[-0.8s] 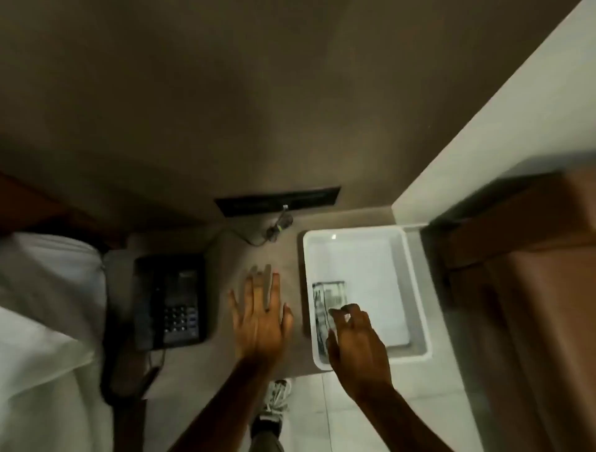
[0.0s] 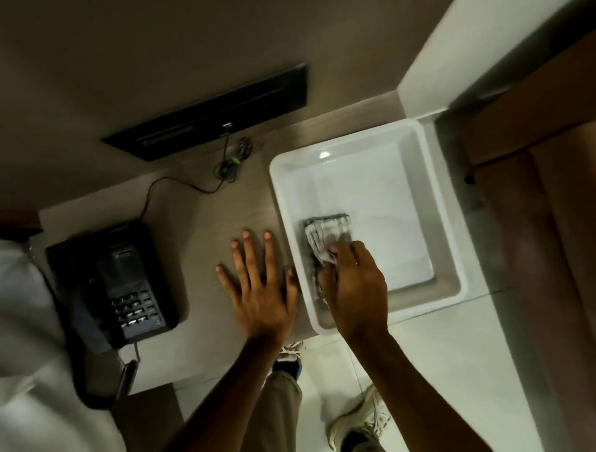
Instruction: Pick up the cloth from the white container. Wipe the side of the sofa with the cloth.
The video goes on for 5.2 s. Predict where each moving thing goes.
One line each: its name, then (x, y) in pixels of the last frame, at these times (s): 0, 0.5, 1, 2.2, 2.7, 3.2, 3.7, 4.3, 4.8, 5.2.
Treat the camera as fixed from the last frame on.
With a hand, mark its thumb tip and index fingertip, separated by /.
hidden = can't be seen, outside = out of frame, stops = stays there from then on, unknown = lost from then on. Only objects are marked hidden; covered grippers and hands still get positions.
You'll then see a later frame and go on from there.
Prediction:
grey and white checked cloth: (327, 242) outside outside outside outside outside outside outside (572, 432) (587, 447)
left hand: (288, 268)/(264, 235) (573, 309)/(586, 324) outside outside outside outside outside outside outside outside
right hand: (324, 260)/(332, 250) outside outside outside outside outside outside outside (587, 441)/(567, 429) (595, 449)/(576, 450)

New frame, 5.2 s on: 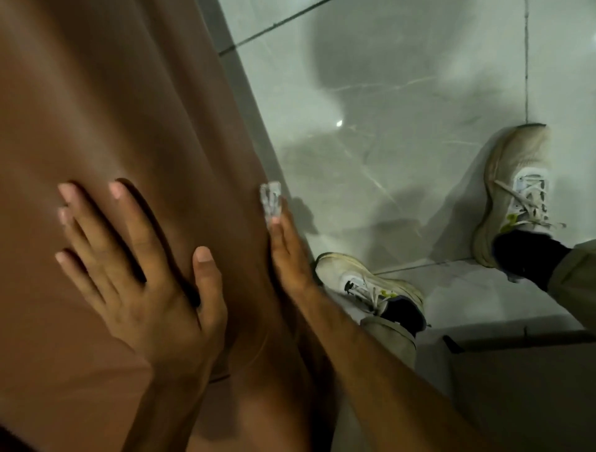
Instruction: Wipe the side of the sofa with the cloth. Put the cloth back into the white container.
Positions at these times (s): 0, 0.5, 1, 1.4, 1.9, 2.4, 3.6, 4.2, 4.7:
grey and white checked cloth: (271, 201) (276, 204) (164, 27) (267, 212) (303, 299) outside outside outside outside
left hand: (192, 247)/(112, 203) (190, 239)/(106, 177) (79, 60)/outside (82, 65)/outside (89, 101)/outside outside outside outside outside
right hand: (274, 218)/(281, 190) (275, 216)/(281, 192) (178, 63)/(176, 41) (267, 223)/(266, 204) (306, 323)/(304, 299) outside outside outside outside

